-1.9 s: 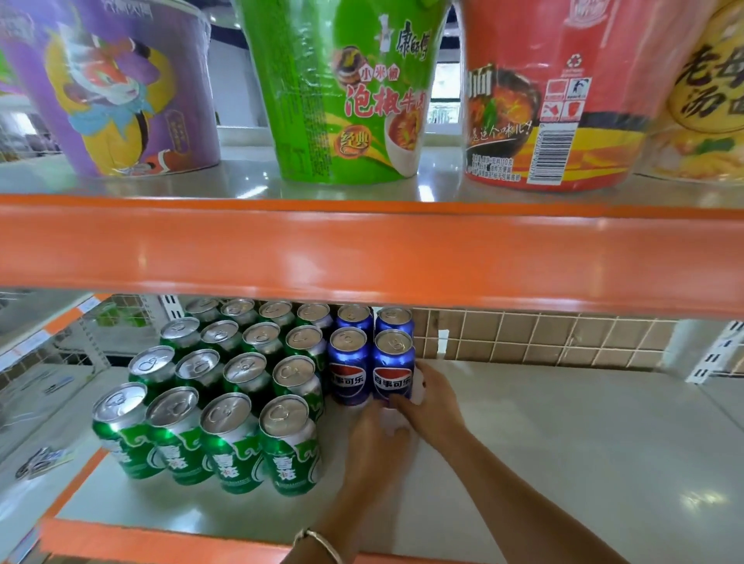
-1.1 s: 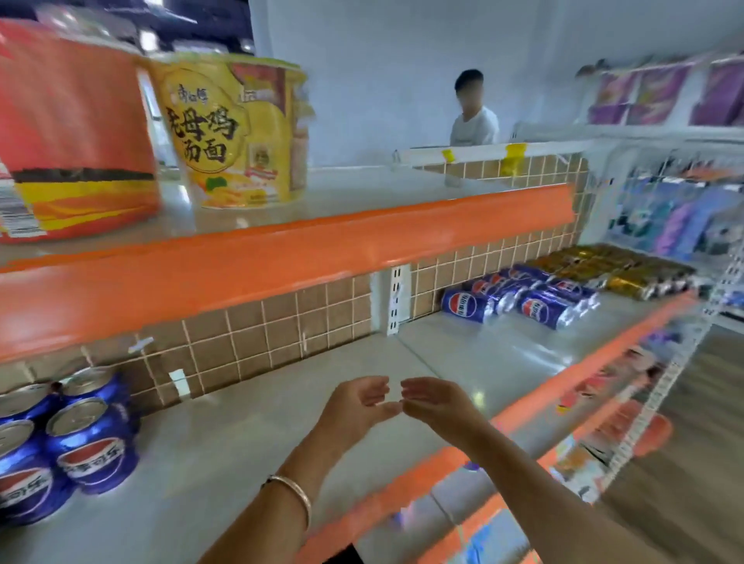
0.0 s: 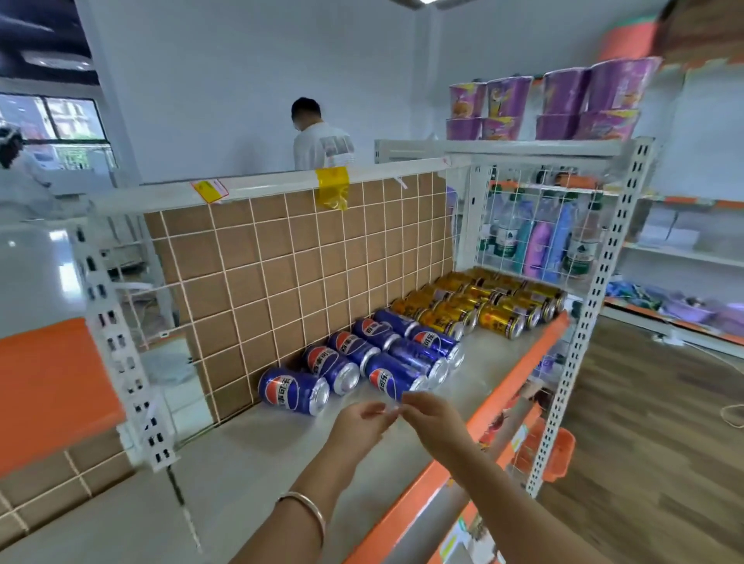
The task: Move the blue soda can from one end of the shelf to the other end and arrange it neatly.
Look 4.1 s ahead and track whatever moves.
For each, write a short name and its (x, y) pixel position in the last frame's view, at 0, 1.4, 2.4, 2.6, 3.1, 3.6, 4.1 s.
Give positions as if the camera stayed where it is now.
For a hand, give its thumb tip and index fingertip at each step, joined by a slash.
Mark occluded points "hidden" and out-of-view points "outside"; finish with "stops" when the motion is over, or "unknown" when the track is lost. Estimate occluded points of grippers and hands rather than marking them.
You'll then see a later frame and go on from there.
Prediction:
blue Pepsi can: (395, 378) (391, 383) (391, 398) (386, 394) (393, 397) (362, 430) outside
blue Pepsi can: (420, 361) (419, 366) (417, 379) (416, 380) (422, 380) (381, 407) outside
left hand: (396, 413)/(392, 412) (395, 376)/(389, 375) (394, 386)/(384, 394) (389, 381)/(380, 389) (393, 386)/(387, 396) (374, 420)/(351, 422) outside
right hand: (403, 411)/(398, 405) (406, 352)/(398, 351) (410, 369)/(407, 375) (407, 370)/(409, 384) (419, 371)/(413, 380) (376, 404)/(360, 400) outside

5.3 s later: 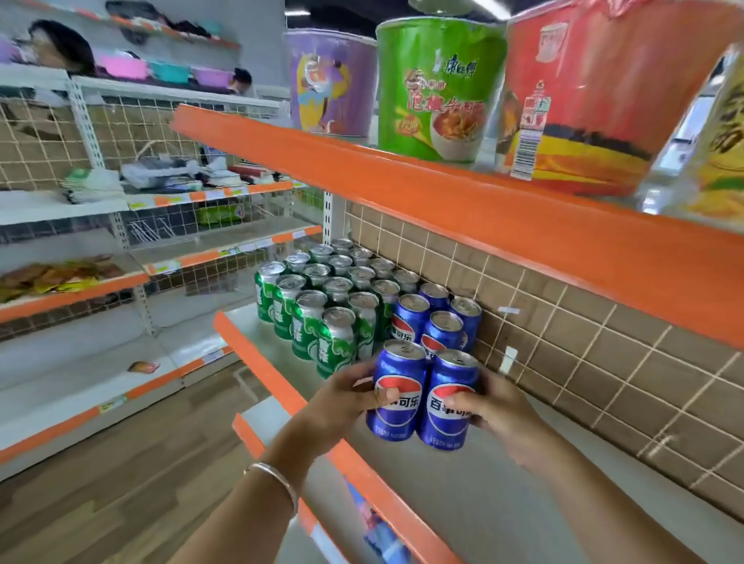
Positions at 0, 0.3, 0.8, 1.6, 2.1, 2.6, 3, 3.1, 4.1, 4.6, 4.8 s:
blue Pepsi can: (396, 391) (382, 371) (378, 370) (381, 349) (389, 343) stops
blue Pepsi can: (448, 400) (427, 384) (425, 389) (426, 369) (425, 366) stops
left hand: (407, 395)/(407, 366) (386, 378)/(391, 358) (383, 406)/(372, 357) (406, 400)/(381, 352) (404, 376)/(381, 345) (413, 424)/(409, 382) (468, 468)/(477, 439) (501, 493)/(507, 452) unknown
right hand: (443, 406)/(438, 372) (414, 386)/(423, 360) (408, 404)/(431, 368) (402, 379)/(435, 347) (397, 377)/(435, 346) (402, 383)/(436, 352) (465, 445)/(496, 425) (497, 469)/(528, 447) unknown

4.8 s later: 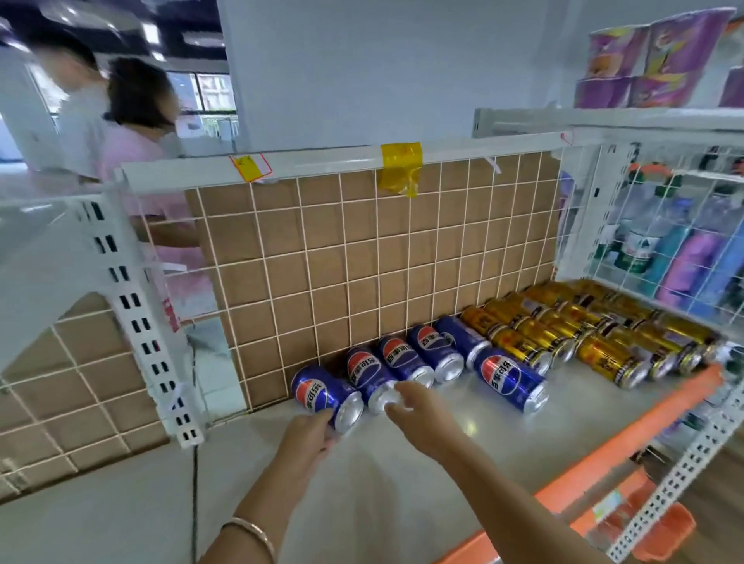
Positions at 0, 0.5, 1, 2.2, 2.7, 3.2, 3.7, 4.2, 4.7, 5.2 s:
blue Pepsi can: (327, 398) (331, 393) (335, 402) (270, 462) outside hidden hidden hidden hidden hidden
blue Pepsi can: (372, 378) (372, 377) (367, 382) (326, 428) outside outside hidden hidden outside outside
left hand: (333, 419)/(335, 427) (340, 379)/(325, 400) (326, 386)/(328, 400) (272, 463)/(273, 450) outside unknown
right hand: (387, 402)/(392, 383) (371, 366)/(384, 361) (351, 376)/(364, 364) (318, 437)/(322, 419) outside outside unknown

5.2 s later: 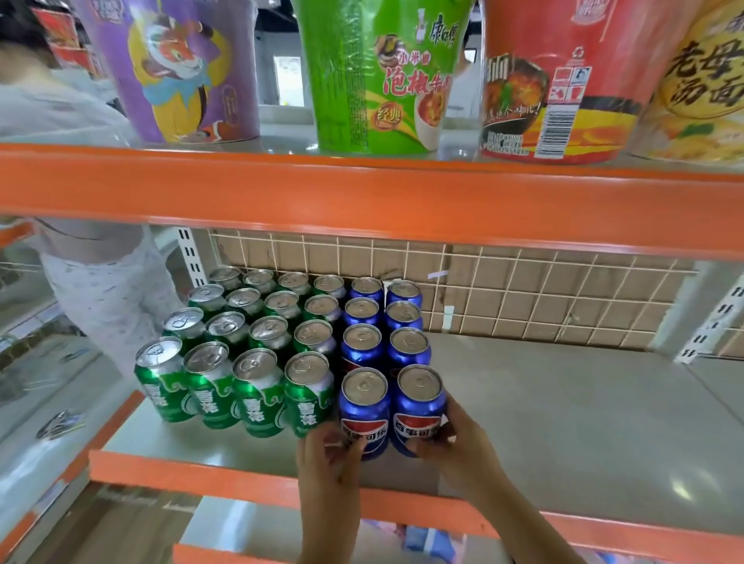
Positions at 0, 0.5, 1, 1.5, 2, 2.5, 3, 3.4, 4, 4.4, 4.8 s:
blue Pepsi can: (364, 412) (358, 398) stops
left hand: (360, 444)/(349, 426) (372, 435)/(353, 437) (369, 427)/(345, 426) (396, 483)/(400, 476) (450, 483)/(458, 468) (723, 547)/(734, 528) outside outside outside outside outside
right hand: (405, 443)/(421, 384) (403, 441)/(414, 383) (402, 442)/(415, 379) (404, 442)/(414, 397) (439, 460)/(453, 425) (690, 527)/(684, 501) outside outside outside outside outside

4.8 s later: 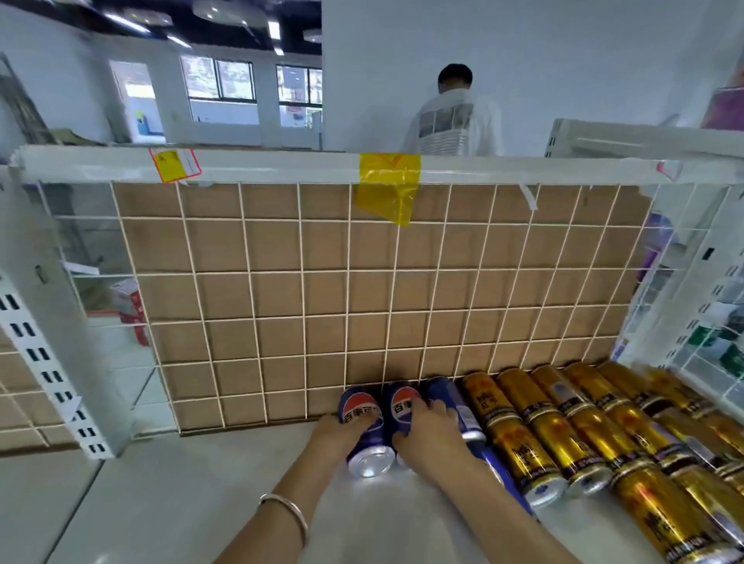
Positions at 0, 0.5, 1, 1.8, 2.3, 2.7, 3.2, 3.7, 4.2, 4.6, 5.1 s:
blue Pepsi can: (365, 431) (348, 445) (343, 459) (303, 473) (163, 560) outside outside hidden outside outside outside
blue Pepsi can: (405, 416) (398, 429) (396, 443) (358, 461) (230, 560) outside outside hidden outside outside outside
left hand: (379, 416)/(360, 422) (354, 411)/(347, 432) (346, 426)/(335, 446) (305, 481)/(307, 462) outside/(156, 544) outside unknown
right hand: (397, 431)/(413, 401) (391, 403)/(408, 400) (377, 449)/(403, 402) (340, 466)/(354, 440) outside/(239, 506) outside outside unknown

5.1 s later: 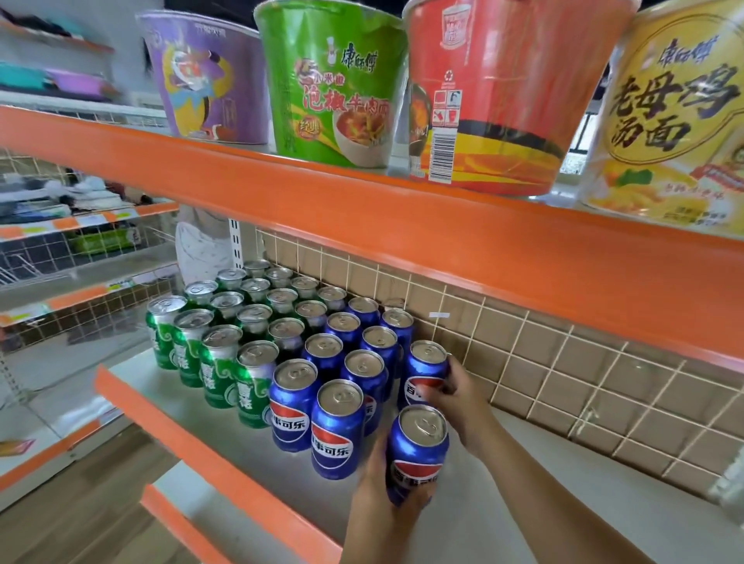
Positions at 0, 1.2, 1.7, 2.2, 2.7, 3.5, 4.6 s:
blue Pepsi can: (416, 454) (419, 426) (413, 378) (414, 379) (409, 380) hidden hidden
blue Pepsi can: (423, 376) (419, 334) (419, 334) (419, 334) (419, 334) hidden hidden
left hand: (435, 480)/(400, 419) (421, 457)/(398, 408) (429, 495)/(401, 431) (426, 485)/(409, 430) (463, 489)/(458, 443) unknown
right hand: (408, 390)/(422, 355) (416, 466)/(416, 407) (394, 389)/(412, 363) (397, 388)/(418, 359) (462, 458)/(471, 444) outside unknown

